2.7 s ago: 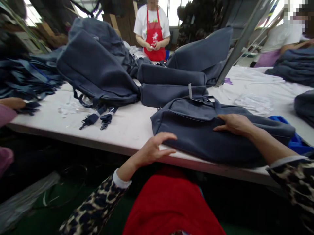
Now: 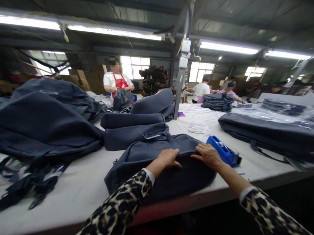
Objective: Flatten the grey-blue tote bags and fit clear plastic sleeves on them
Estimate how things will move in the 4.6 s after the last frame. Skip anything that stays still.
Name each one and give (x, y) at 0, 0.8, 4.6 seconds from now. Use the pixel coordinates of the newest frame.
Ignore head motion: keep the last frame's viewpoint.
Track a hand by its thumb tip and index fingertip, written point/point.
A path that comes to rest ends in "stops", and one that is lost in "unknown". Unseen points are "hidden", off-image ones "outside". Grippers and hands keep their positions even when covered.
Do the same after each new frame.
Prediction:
grey-blue tote bag with hang tag: (161, 166) (142, 168) (163, 161)
left hand: (180, 169)/(176, 157) (173, 171)/(172, 160) (111, 194)/(112, 184)
right hand: (191, 156)/(197, 154) (173, 185)/(174, 180) (148, 199)/(144, 185)

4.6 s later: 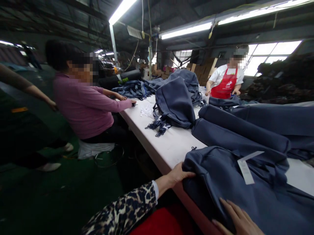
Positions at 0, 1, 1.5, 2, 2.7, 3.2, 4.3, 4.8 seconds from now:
grey-blue tote bag with hang tag: (245, 199) (245, 197) (237, 195) (240, 188) (220, 182) (230, 175) (274, 197) (234, 192)
left hand: (198, 175)/(196, 167) (190, 165)/(189, 167) (190, 167)/(186, 162) (187, 154)/(185, 148) (230, 206)/(244, 204) (234, 208)/(242, 206) outside outside
right hand: (217, 216)/(219, 199) (202, 202)/(197, 184) (206, 206)/(197, 187) unknown

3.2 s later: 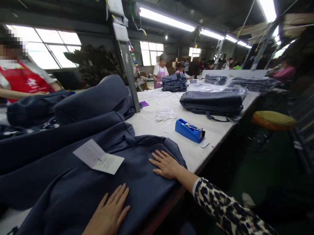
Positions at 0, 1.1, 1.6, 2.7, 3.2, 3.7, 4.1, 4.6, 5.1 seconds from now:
grey-blue tote bag with hang tag: (103, 188) (125, 167) (121, 189) (133, 211) (166, 179) (161, 167) (158, 178) (156, 179) (165, 173)
left hand: (129, 200)/(132, 186) (174, 182)/(167, 154) (173, 195)/(177, 191) outside (139, 191)/(152, 179) (133, 186)/(142, 172) (123, 191)/(126, 174) (122, 191)/(127, 174) (126, 189)/(133, 174)
right hand: (154, 171)/(150, 159) (177, 146)/(174, 143) (184, 155)/(182, 151) (197, 209)/(194, 199) (207, 191)/(200, 178) unknown

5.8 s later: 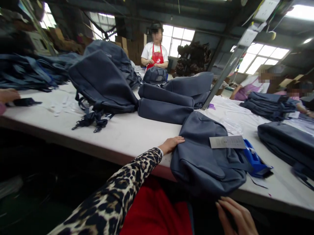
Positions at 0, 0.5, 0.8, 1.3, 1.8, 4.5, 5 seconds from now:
left hand: (178, 143)/(185, 142) (178, 143)/(185, 141) (179, 144)/(185, 141) (182, 164)/(184, 162) (186, 163)/(186, 158) unknown
right hand: (213, 205)/(211, 196) (194, 182)/(195, 182) (202, 184)/(204, 185) (201, 183)/(203, 184) (203, 183)/(206, 188) unknown

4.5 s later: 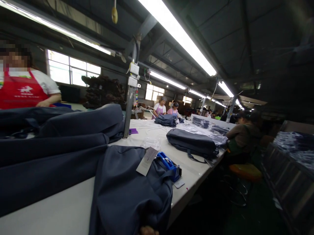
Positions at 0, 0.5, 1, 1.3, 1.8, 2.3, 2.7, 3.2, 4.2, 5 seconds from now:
grey-blue tote bag with hang tag: hidden hidden (134, 196) (139, 197) (138, 194) (144, 201) (143, 199) (139, 202) (137, 204) (147, 217)

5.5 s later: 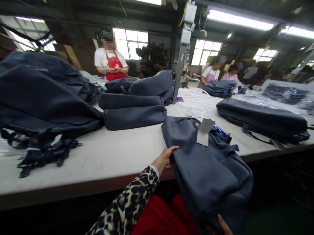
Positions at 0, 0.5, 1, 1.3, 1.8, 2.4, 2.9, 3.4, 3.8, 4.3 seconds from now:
grey-blue tote bag with hang tag: (209, 170) (159, 173) (126, 153) (123, 151) (122, 148) (119, 148) (117, 148) (119, 147) (119, 153) (138, 155)
left hand: (179, 147)/(178, 147) (131, 181)/(129, 173) (136, 171)/(142, 175) (153, 151)/(155, 146) (159, 157)/(163, 145) (168, 149)/(170, 139) (168, 157)/(172, 146) (165, 159)/(169, 148) (149, 176)/(154, 157) (155, 145)/(157, 139)

